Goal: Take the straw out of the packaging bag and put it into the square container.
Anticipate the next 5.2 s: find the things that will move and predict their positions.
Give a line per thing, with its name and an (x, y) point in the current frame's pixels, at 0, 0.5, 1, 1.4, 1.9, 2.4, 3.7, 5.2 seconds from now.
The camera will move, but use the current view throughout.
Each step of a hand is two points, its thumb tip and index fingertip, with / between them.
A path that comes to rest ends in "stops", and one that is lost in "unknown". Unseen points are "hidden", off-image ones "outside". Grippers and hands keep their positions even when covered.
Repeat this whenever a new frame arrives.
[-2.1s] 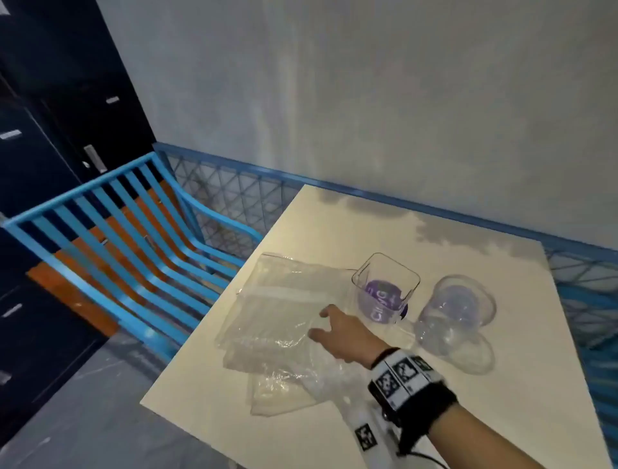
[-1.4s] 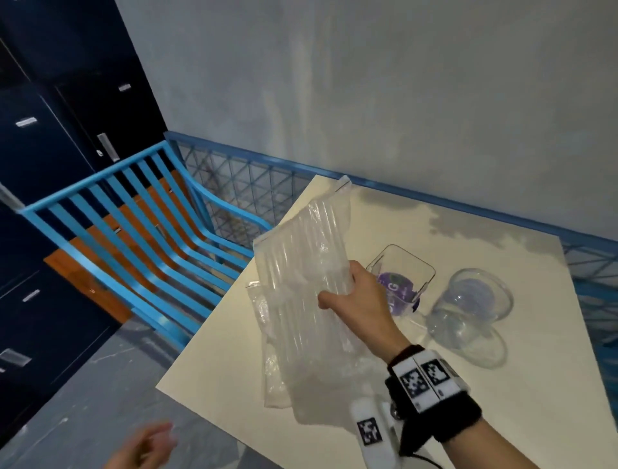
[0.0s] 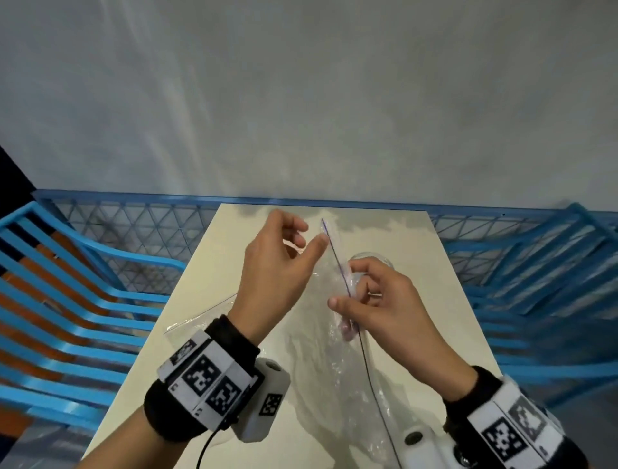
clear zip bag for transparent straws: (343, 358) (344, 354) (339, 360) (350, 356) (350, 344) (349, 342) (376, 311) (439, 346)
left hand: (327, 234)/(310, 231) (317, 269)/(320, 265) (338, 269)/(339, 265) (339, 264)/(334, 268) (321, 275)/(335, 277) (305, 307)/(352, 290) (338, 331)/(348, 261) (437, 387)/(401, 317)
right hand: (330, 298)/(335, 270) (324, 285)/(325, 271) (345, 263)/(338, 271) (351, 265)/(352, 279) (358, 264)/(346, 266) (351, 278)/(342, 277) (419, 289)/(405, 296) (475, 318)/(453, 333)

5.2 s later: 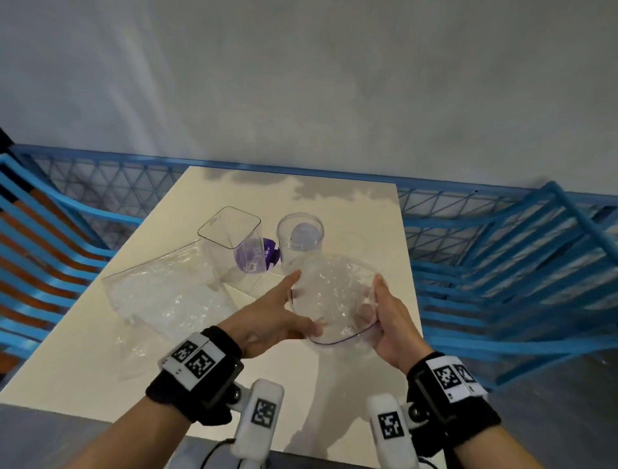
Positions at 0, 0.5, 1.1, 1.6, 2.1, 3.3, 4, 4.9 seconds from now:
clear zip bag for transparent straws: (334, 300) (325, 298) (312, 306) (278, 272) (260, 296) (245, 292) (241, 296) (253, 291)
bunch of clear straws: hidden hidden hidden hidden hidden (226, 124) (215, 224) (215, 224)
left hand: (316, 334)/(306, 272) (330, 340)/(294, 273) (307, 342)/(292, 264) (266, 296)/(252, 264) (264, 307)/(257, 287) (230, 309)/(222, 285) (225, 310)/(220, 289) (238, 298)/(229, 272)
right hand: (376, 275)/(352, 288) (365, 274)/(349, 279) (330, 290)/(319, 294) (320, 273)/(307, 244) (272, 317)/(261, 264) (222, 77)/(228, 81) (223, 149)/(222, 140) (243, 237)/(251, 234)

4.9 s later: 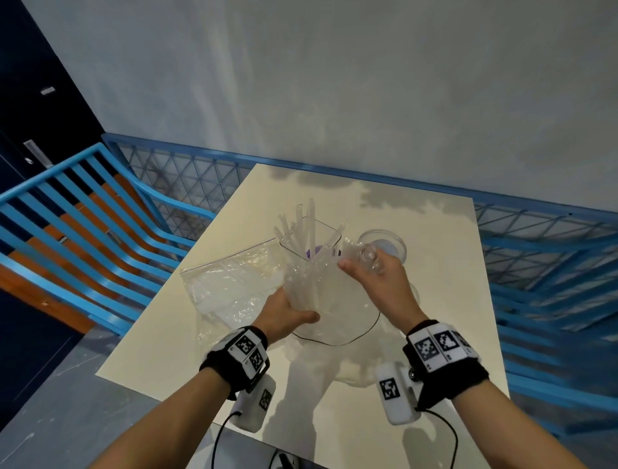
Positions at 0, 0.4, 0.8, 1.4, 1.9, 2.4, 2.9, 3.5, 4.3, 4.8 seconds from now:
clear zip bag for transparent straws: (333, 309) (334, 309) (336, 310) (333, 313) (330, 314) (329, 328) (327, 321) (324, 324) stops
bunch of clear straws: (350, 271) (370, 244) (353, 142) (314, 246) hidden hidden hidden hidden hidden hidden
bunch of clear straws: hidden hidden hidden hidden hidden hidden (360, 267) (322, 206) (314, 199) (309, 222)
left hand: (319, 316)/(308, 286) (318, 316)/(308, 290) (317, 316)/(311, 291) (316, 318)/(310, 297) (312, 320)/(304, 295) (321, 339)/(317, 315) (308, 335)/(300, 315) (302, 335)/(297, 321) (301, 332)/(293, 311) (301, 331)/(295, 314)
right hand: (340, 261)/(346, 257) (366, 206)/(366, 203) (357, 91)/(364, 90) (283, 204)/(277, 168) (362, 208)/(350, 203) (316, 337)/(325, 282) (344, 255)/(345, 251) (328, 156)/(338, 157) (310, 161)/(326, 151) (292, 176)/(310, 129)

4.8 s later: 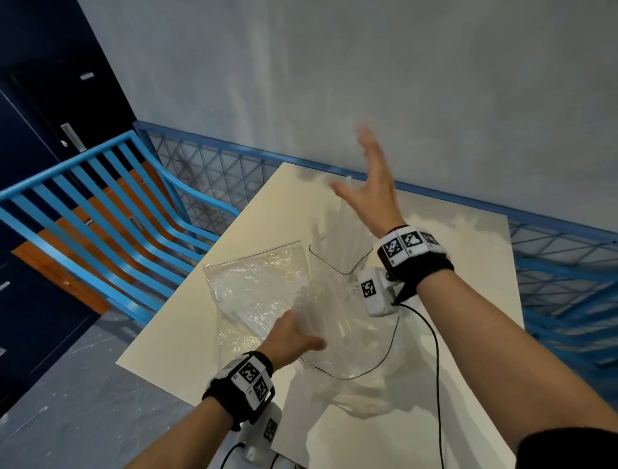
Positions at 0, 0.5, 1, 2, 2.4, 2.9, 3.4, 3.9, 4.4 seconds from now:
clear zip bag for transparent straws: (348, 337) (340, 333) (341, 334) (353, 356) (368, 353) (369, 337) (355, 334) (355, 331) (351, 329)
bunch of clear straws: hidden hidden hidden hidden (376, 314) (422, 199) (381, 216) (344, 223) hidden
left hand: (326, 343)/(320, 324) (323, 341)/(317, 322) (320, 342)/(315, 322) (339, 357)/(336, 329) (347, 351)/(339, 329) (343, 341)/(336, 321) (333, 337)/(328, 317) (329, 334)/(326, 316) (330, 329)/(324, 313)
right hand: (333, 183)/(356, 136) (315, 247)/(355, 202) (328, 221)/(327, 203) (320, 348)/(332, 283) (359, 306)/(365, 294) (421, 150)/(425, 139) (383, 187)/(400, 180) (331, 192)/(330, 163) (343, 193)/(338, 181)

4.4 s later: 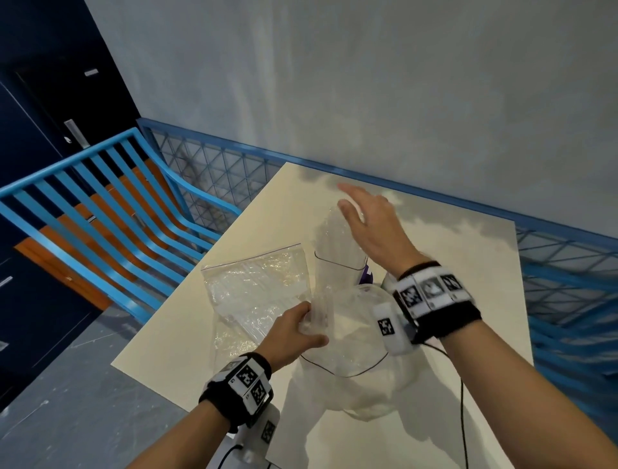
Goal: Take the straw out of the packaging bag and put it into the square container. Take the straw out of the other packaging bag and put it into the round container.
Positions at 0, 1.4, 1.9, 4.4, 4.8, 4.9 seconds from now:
clear zip bag for transparent straws: (350, 338) (343, 439) (244, 188) (212, 188) stops
clear zip bag of white straws: (259, 290) (259, 290) (259, 290) hidden hidden (221, 274)
left hand: (327, 339)/(322, 321) (254, 299)/(249, 291) (229, 187)/(230, 198) unknown
right hand: (343, 199)/(339, 186) (364, 217)/(361, 217) (337, 230)/(341, 212) unknown

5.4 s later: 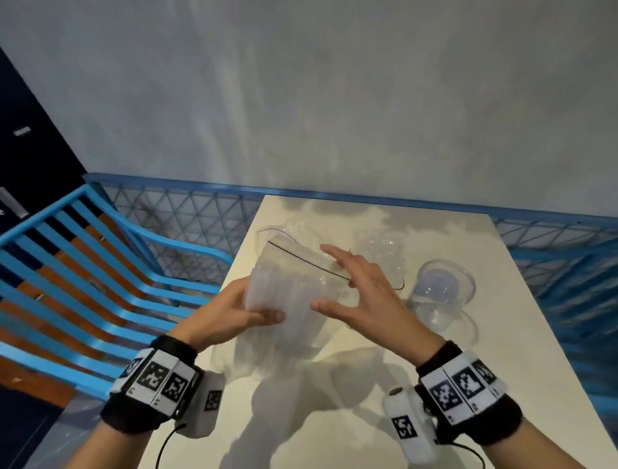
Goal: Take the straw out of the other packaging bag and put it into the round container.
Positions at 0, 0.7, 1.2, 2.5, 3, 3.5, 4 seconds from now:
clear zip bag of white straws: (290, 305) (305, 322) (297, 327) (308, 330) (287, 307) (293, 303) (297, 307)
left hand: (283, 315)/(288, 290) (276, 242)/(283, 248) (296, 267)/(298, 261) (287, 270)/(304, 258) (248, 285)/(269, 243) (281, 293)/(280, 260) (261, 261)/(274, 277)
right hand: (311, 303)/(318, 251) (280, 279)/(280, 256) (295, 255)/(296, 259) (312, 277)/(308, 259) (331, 312)/(332, 312) (314, 271)/(319, 270) (334, 291)/(324, 297)

